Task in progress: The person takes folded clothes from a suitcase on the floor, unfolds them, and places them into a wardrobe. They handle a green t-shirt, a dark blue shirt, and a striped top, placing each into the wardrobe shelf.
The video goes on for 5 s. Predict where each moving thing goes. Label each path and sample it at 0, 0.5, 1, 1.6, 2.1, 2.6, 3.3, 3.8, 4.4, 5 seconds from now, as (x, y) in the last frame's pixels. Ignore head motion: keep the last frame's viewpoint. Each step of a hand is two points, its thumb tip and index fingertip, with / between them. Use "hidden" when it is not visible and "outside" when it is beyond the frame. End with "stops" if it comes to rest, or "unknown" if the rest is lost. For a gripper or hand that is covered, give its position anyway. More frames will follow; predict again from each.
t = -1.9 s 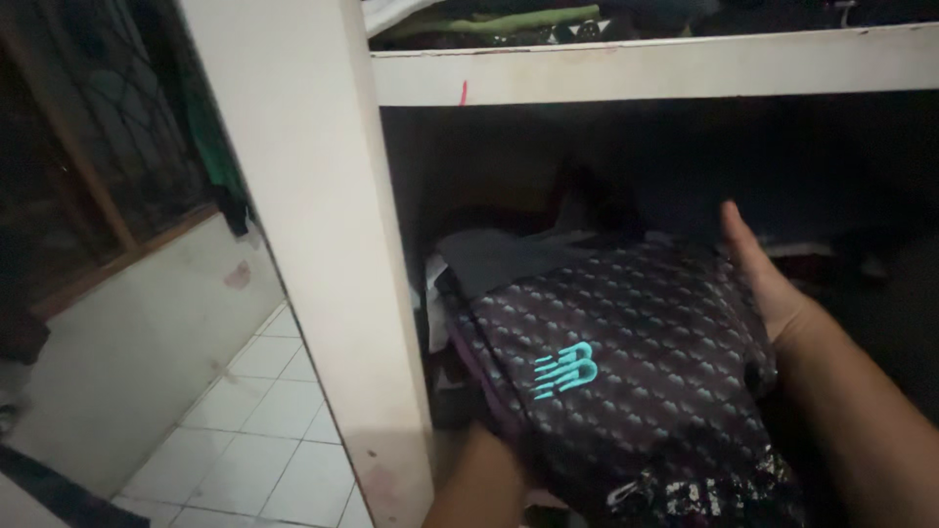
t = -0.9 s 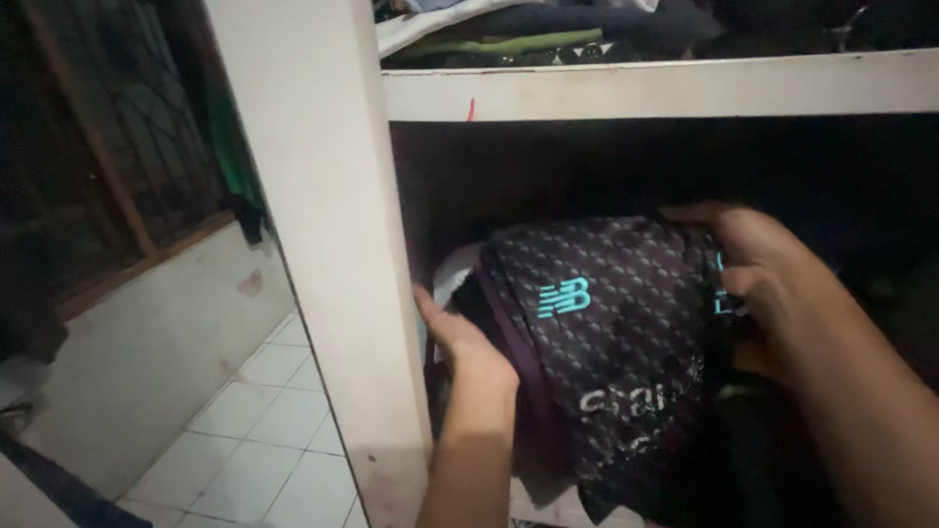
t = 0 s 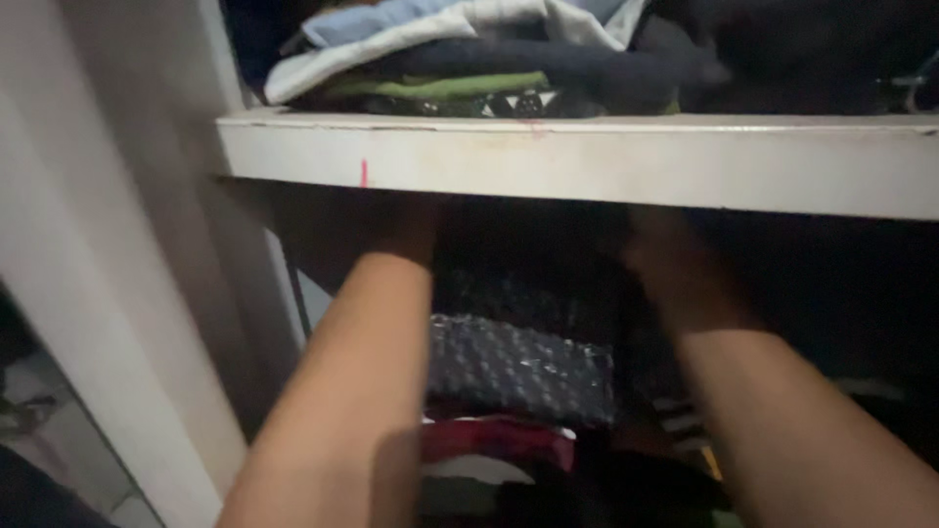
dark patterned jersey bundle: (521, 323) (513, 299) (533, 302) (550, 295) (555, 289) (538, 294) (466, 297) stops
left hand: (453, 146)/(434, 117) (449, 138)/(433, 113) (525, 165)/(507, 135) (549, 201)/(536, 163) (555, 183)/(552, 168) (542, 193)/(536, 160) (589, 260)/(567, 202) (607, 309)/(608, 265) (619, 375)/(638, 320) (619, 487)/(615, 412)
right hand: (612, 196)/(609, 180) (591, 181)/(587, 171) (595, 175)/(600, 163) (594, 148)/(605, 135) (554, 180)/(548, 178) (541, 199)/(540, 195) (648, 234)/(676, 218) (630, 290)/(638, 269) (661, 363)/(649, 334) (656, 458)/(631, 417)

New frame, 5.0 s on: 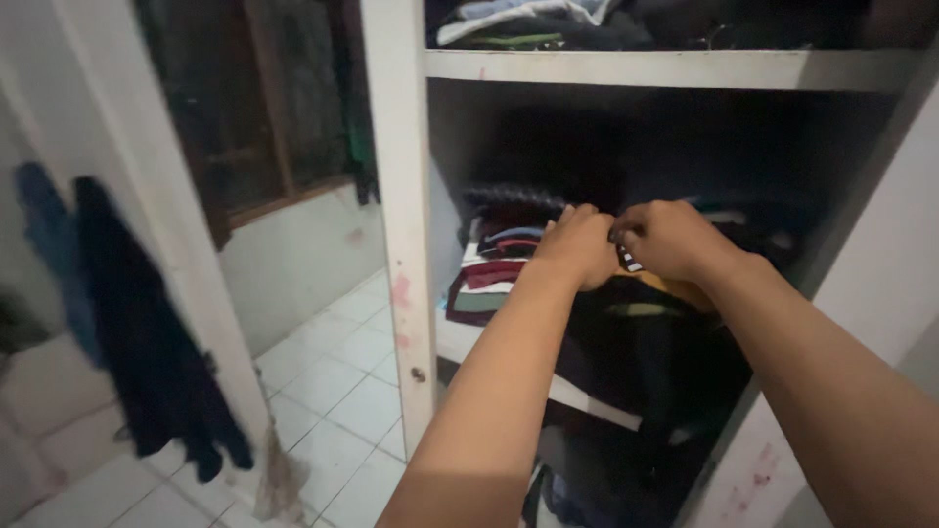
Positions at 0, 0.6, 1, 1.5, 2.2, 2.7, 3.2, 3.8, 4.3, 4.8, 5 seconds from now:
left hand: (609, 248)/(610, 224) (510, 316)/(522, 286) (357, 418)/(373, 357) outside unknown
right hand: (627, 235)/(618, 228) (536, 294)/(526, 285) (392, 366)/(391, 350) outside/(67, 521) outside unknown

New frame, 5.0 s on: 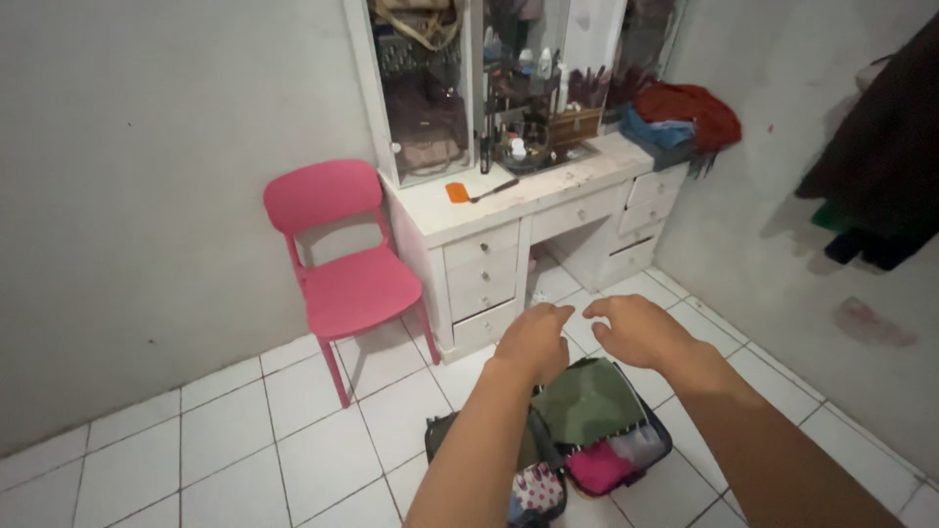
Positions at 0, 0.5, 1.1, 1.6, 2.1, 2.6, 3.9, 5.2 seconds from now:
olive green t-shirt bundle: (528, 444) (528, 444) (528, 444) (528, 444) (528, 444) (476, 402) (463, 422) (470, 447)
left hand: (556, 341)/(570, 308) (504, 367)/(515, 346) (488, 399)/(492, 372) (482, 414)/(488, 388) (488, 424)/(489, 400) (480, 422)/(486, 398) (444, 428)/(456, 416) (428, 387)/(445, 384)
right hand: (599, 328)/(588, 314) (551, 355)/(538, 343) (528, 388)/(521, 375) (522, 400)/(518, 384) (536, 407)/(540, 383) (526, 399)/(538, 391) (490, 380)/(491, 374) (501, 405)/(494, 392)

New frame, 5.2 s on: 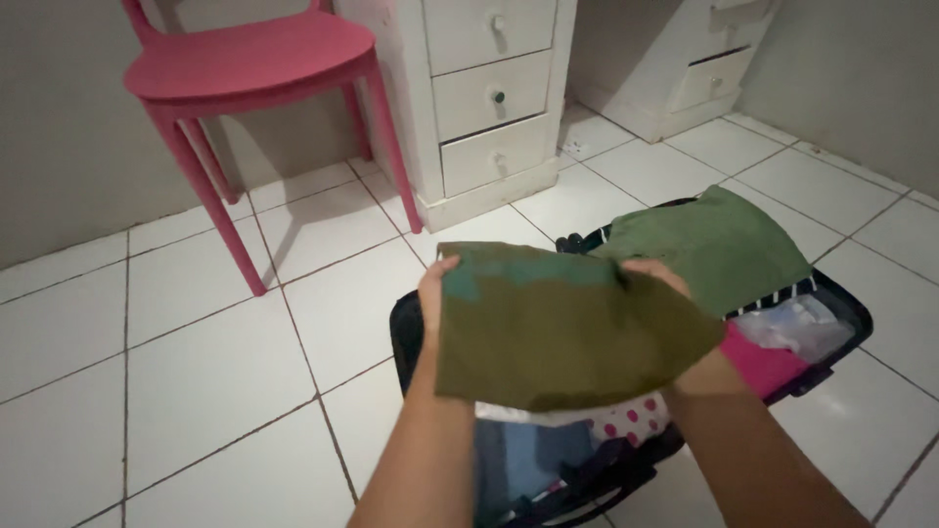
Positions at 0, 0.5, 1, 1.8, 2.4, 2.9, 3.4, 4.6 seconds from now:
olive green t-shirt bundle: (565, 326) (623, 283) (641, 229) hidden hidden hidden hidden hidden
left hand: (452, 252)/(485, 248) (507, 192)/(516, 184) (509, 174)/(520, 174) outside outside unknown
right hand: (618, 269)/(595, 251) (649, 257)/(619, 247) (699, 153)/(667, 167) outside unknown

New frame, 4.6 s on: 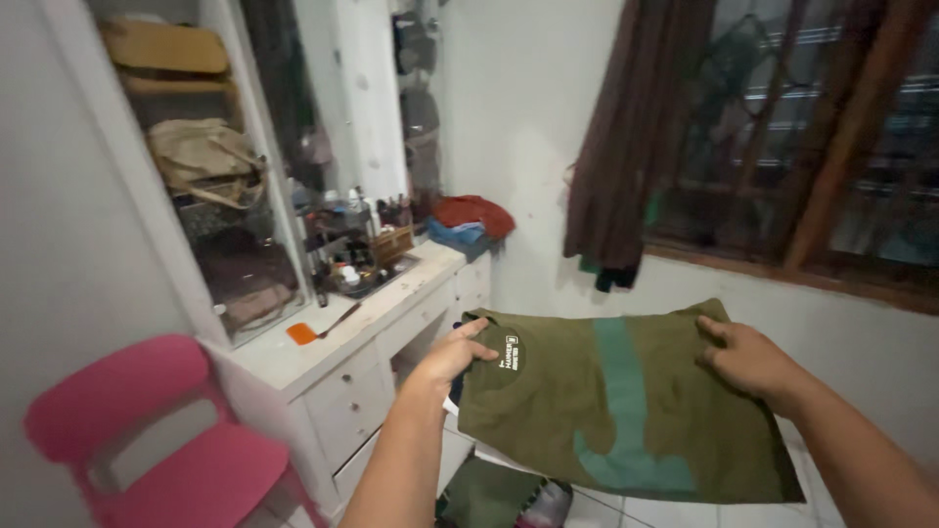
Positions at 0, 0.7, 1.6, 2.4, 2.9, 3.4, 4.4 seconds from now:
olive green t-shirt bundle: (624, 403) (854, 490) outside hidden hidden hidden hidden
left hand: (491, 355)/(489, 322) (663, 368)/(670, 335) outside outside unknown
right hand: (700, 356)/(698, 318) outside outside unknown

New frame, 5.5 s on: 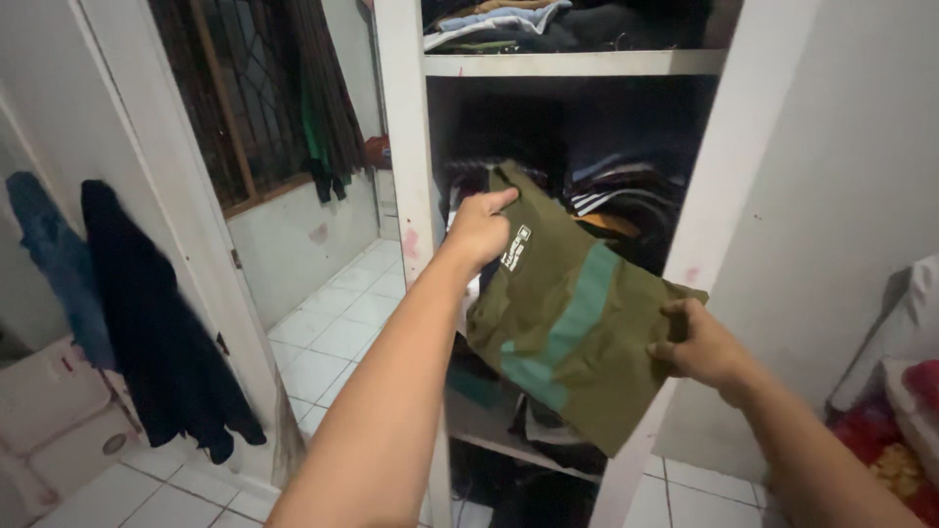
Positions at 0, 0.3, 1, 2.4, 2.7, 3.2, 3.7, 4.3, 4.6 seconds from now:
olive green t-shirt bundle: (577, 311) (555, 259) (558, 229) (553, 146) (546, 137) (514, 147) (507, 169) (501, 175) (501, 178)
left hand: (499, 227)/(516, 190) (512, 183)/(539, 149) (578, 214)/(613, 208) (486, 184)/(454, 162) (475, 167)/(461, 156) (464, 145)/(456, 141) (459, 165)/(449, 167) (516, 161)/(490, 128) (518, 166)/(494, 141)
right hand: (653, 346)/(665, 311) (615, 331)/(626, 298) (518, 266)/(548, 232) (514, 161)/(530, 137) (510, 149)/(522, 128) (517, 133)/(527, 115) (510, 114)/(515, 103) (483, 113)/(483, 99) (479, 115)/(477, 103)

